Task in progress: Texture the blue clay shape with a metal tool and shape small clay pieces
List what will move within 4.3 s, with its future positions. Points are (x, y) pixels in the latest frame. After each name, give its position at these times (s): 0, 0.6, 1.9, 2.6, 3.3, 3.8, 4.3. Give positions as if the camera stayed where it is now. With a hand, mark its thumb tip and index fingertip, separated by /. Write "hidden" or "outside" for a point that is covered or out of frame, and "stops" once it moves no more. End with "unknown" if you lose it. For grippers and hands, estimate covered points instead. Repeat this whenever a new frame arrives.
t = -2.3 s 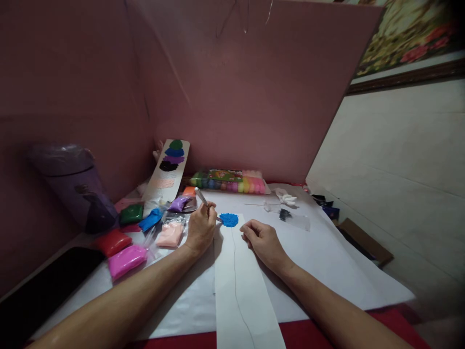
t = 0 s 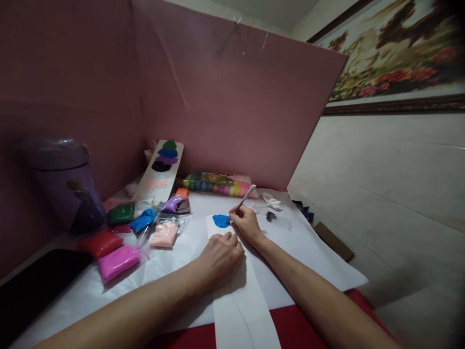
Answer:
slim silver metal craft tool: (241, 203) (241, 203) (251, 201) (246, 203) (246, 205) (240, 208) (243, 208)

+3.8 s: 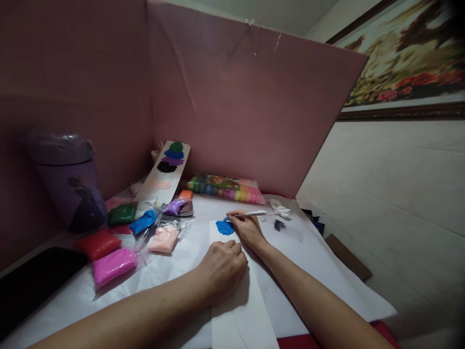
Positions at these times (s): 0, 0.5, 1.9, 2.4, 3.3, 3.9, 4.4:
right hand: (229, 215)/(227, 214) (230, 214)/(228, 214) (224, 218)/(219, 217) (226, 216)/(221, 215) stops

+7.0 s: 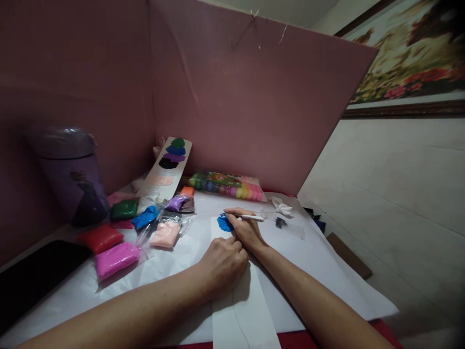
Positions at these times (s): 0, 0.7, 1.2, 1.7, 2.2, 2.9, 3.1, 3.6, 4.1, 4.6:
slim silver metal craft tool: (243, 216) (248, 213) (250, 209) (252, 210) (265, 211) (260, 204) (256, 205) stops
right hand: (228, 213)/(224, 212) (233, 209)/(231, 212) (233, 207)/(232, 212) (241, 202)/(236, 205) (248, 199)/(240, 200) (242, 204)/(243, 213) (239, 207)/(241, 216) (236, 210)/(238, 218) (239, 207)/(240, 214) (237, 207)/(235, 213)

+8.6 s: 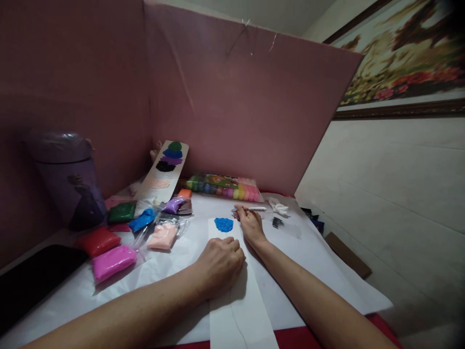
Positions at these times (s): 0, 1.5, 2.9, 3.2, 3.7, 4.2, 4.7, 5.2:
right hand: (236, 204)/(233, 210) (231, 208)/(231, 213) (240, 207)/(237, 209) (234, 210)/(234, 213) (232, 215)/(230, 216) (237, 212)/(233, 212) (232, 211)/(230, 214) (232, 212)/(230, 213)

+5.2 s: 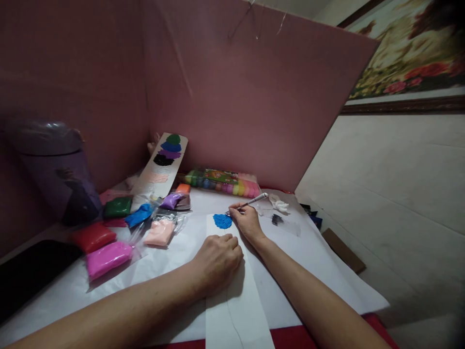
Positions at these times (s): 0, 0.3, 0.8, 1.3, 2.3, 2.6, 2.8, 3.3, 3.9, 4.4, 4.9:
slim silver metal craft tool: (248, 203) (250, 203) (249, 204) (248, 204) (255, 203) (262, 205) (263, 206) (266, 207) (240, 205) stops
right hand: (231, 208)/(229, 209) (233, 206)/(231, 208) (233, 207)/(231, 209) (234, 207)/(231, 209) (240, 199)/(235, 203) (245, 196)/(237, 197) (246, 196)/(238, 197) (247, 198)/(239, 197) (226, 212)/(224, 218) (226, 212)/(225, 218) (229, 212)/(228, 219)

